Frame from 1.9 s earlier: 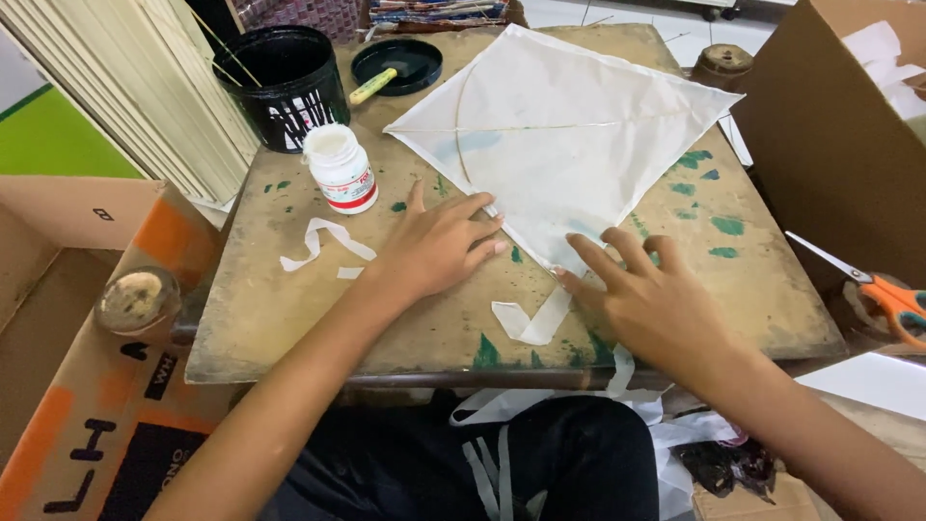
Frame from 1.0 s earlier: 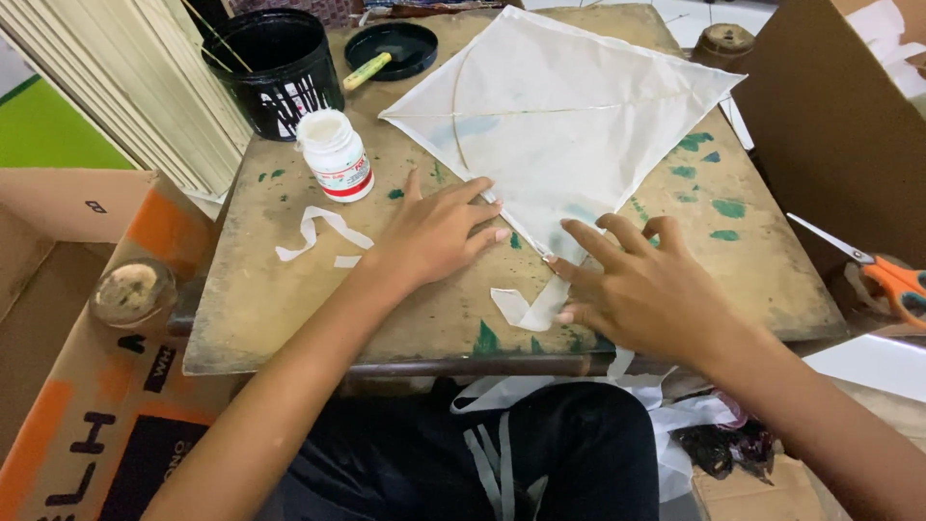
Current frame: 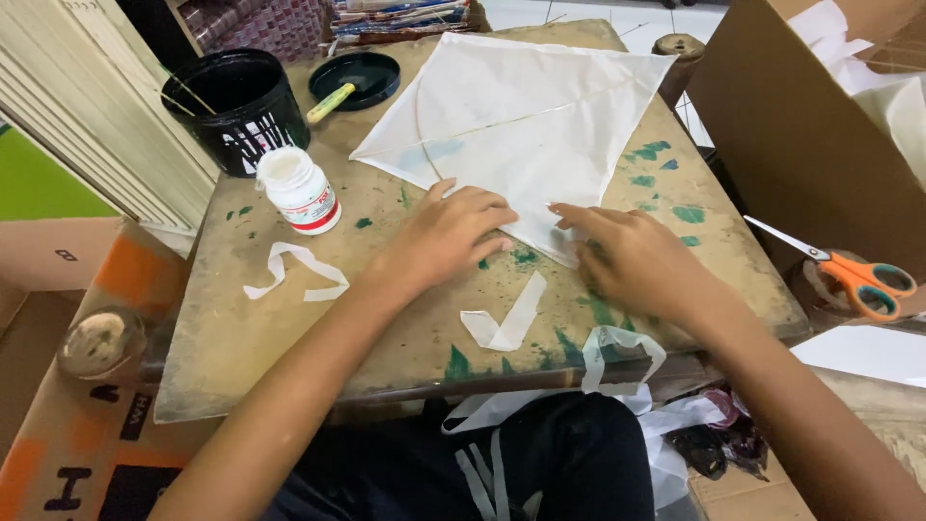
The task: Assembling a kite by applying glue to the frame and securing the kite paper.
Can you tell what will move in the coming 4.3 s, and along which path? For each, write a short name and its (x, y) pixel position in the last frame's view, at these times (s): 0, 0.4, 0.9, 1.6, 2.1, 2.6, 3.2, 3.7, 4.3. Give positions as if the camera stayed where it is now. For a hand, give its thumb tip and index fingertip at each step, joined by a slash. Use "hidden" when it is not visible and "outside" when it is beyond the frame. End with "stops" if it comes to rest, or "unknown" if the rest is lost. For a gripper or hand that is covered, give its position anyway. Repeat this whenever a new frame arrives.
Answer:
white paper kite: (514, 127) (512, 122) (508, 115) (504, 111) (505, 113) (505, 113) (510, 119) stops
left hand: (504, 243)/(511, 220) (529, 235)/(534, 230) (553, 247)/(553, 236) (545, 242)/(546, 233) (548, 233)/(542, 236) (548, 231)/(543, 235) (544, 224)/(545, 166) (549, 229)/(538, 157) (546, 227)/(534, 159)
right hand: (583, 255)/(558, 222) (578, 255)/(562, 216) (585, 245)/(575, 211) (588, 239)/(576, 208) (576, 259)/(574, 197) (582, 248)/(572, 196) (581, 246)/(585, 188) (573, 227)/(589, 163) (559, 238)/(582, 160)

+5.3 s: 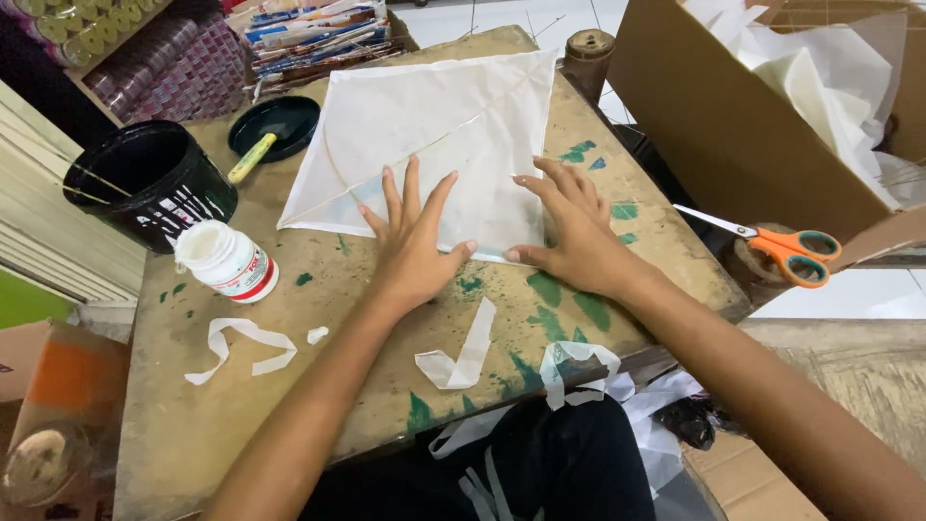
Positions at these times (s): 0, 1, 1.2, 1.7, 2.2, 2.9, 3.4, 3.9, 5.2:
white paper kite: (430, 149) (430, 145) (430, 148) (429, 148) (432, 149) (435, 137) (436, 129) (428, 72) outside
left hand: (470, 244)/(454, 177) (476, 243)/(453, 172) (478, 249)/(457, 176) (481, 242)/(456, 179) (473, 231)/(452, 175) (374, 208)/(381, 165) (352, 205)/(365, 167) (238, 88)/(156, 34) outside
right hand: (507, 256)/(512, 179) (507, 255)/(501, 196) (508, 257)/(504, 196) (505, 252)/(503, 198) (525, 233)/(501, 205) (516, 242)/(487, 218) (494, 229)/(465, 207) (548, 70)/(512, 46) outside

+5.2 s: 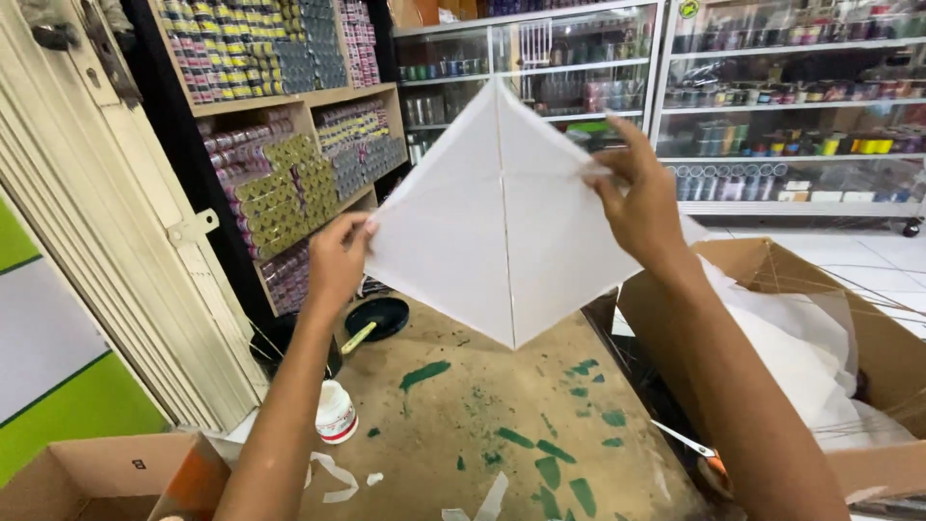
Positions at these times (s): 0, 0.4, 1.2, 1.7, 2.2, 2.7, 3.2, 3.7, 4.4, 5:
white paper kite: (506, 214) (498, 291) (518, 405) (514, 405) (520, 403) (530, 389) stops
yellow-handled paintbrush: (365, 331) (365, 331) (365, 331) (365, 331) (365, 331) (365, 331) (365, 331) (358, 329) (367, 290) (312, 293)
left hand: (377, 227)/(378, 223) (378, 250)/(376, 245) (428, 348)/(424, 338) (448, 367)/(441, 349) (431, 352)/(424, 330) (366, 325)/(360, 306) (336, 310)/(331, 299) (333, 312)/(330, 301) (313, 310)/(313, 297) (270, 316)/(277, 299)
right hand: (592, 181)/(609, 113) (556, 194)/(567, 133) (485, 376)/(484, 343) (492, 375)/(488, 352) (480, 367)/(474, 341) (422, 332)/(418, 305) (384, 350)/(367, 316) (372, 340)/(349, 293) (368, 292)/(376, 243) (314, 278)/(331, 233)

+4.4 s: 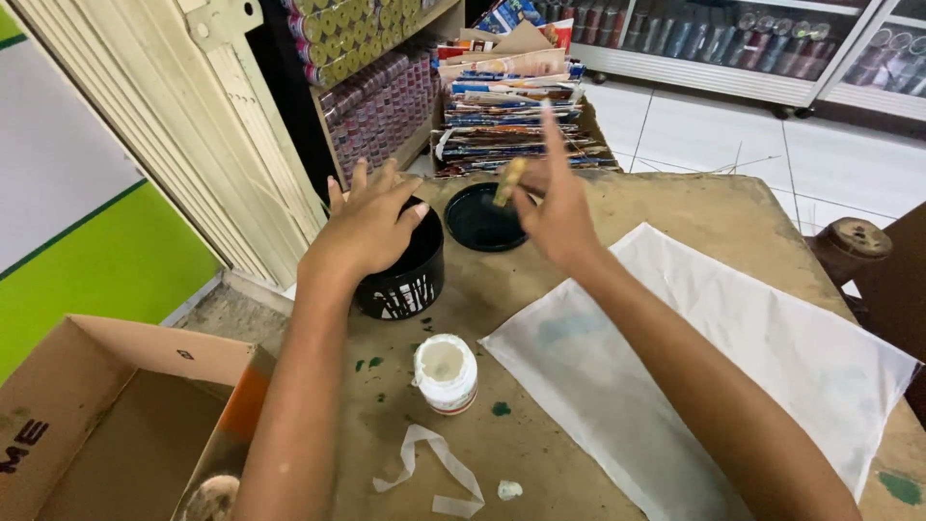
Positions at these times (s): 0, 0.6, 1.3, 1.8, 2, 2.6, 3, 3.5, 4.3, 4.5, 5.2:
yellow-handled paintbrush: (506, 188) (423, 187) (405, 229) (408, 221) (416, 222) (437, 193) (444, 182) (455, 180) (532, 163) (523, 167) (521, 181)
left hand: (419, 210)/(415, 184) (349, 208)/(358, 177) (343, 220)/(343, 197) (353, 223)/(350, 199) (352, 221)/(348, 197) (382, 191)/(384, 165) (373, 186)/(379, 161) (378, 191)/(379, 166) (467, 184)/(464, 169) stops
right hand: (509, 192)/(550, 105) (436, 161)/(482, 72) (401, 210)/(420, 128) (406, 218)/(416, 139) (413, 215)/(424, 140) (451, 166)/(507, 100) (468, 154)/(521, 104) (478, 157)/(535, 125) (546, 142)/(596, 78) (525, 148)/(571, 81) (525, 163)/(566, 98)

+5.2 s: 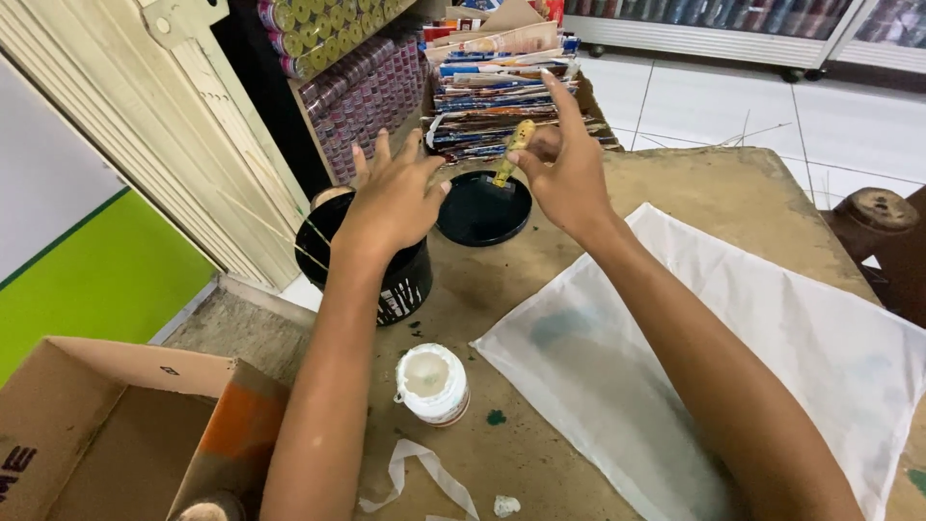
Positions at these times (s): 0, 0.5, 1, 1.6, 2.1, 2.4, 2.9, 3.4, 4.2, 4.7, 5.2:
yellow-handled paintbrush: (506, 169) (498, 185) (485, 183) (491, 177) (487, 192) (485, 194) (493, 178) (503, 170) (502, 183) (497, 191) (499, 175)
left hand: (446, 182)/(443, 161) (444, 183)/(442, 161) (441, 181)/(439, 162) (428, 178)/(424, 158) (430, 178)/(423, 159) (426, 179)/(421, 158) stops
right hand: (510, 149)/(550, 73) (501, 166)/(521, 93) (488, 160)/(487, 94) (494, 151)/(515, 74) (489, 174)/(500, 92) (490, 175)/(487, 105) (497, 160)/(514, 78) (510, 150)/(526, 75) (506, 169)/(513, 92) (505, 169)/(494, 106) (505, 156)/(509, 81)

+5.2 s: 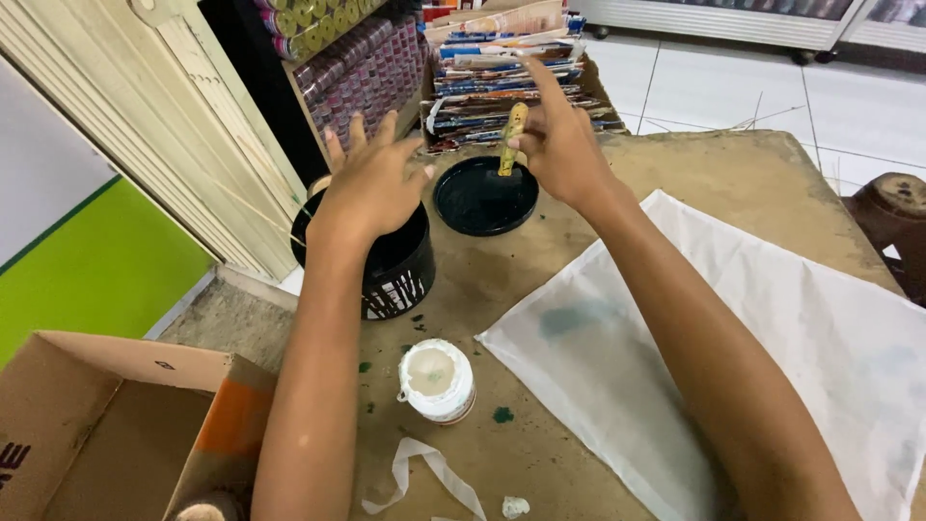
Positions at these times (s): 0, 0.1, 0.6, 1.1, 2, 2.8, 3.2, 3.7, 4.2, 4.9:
right hand: (515, 138)/(520, 56) (515, 129)/(535, 43) (509, 121)/(554, 32) (501, 143)/(540, 49) (498, 151)/(535, 51) (510, 155)/(525, 54) (504, 154)/(512, 66) (497, 149)/(506, 66) (497, 152)/(505, 70) (493, 160)/(495, 77)

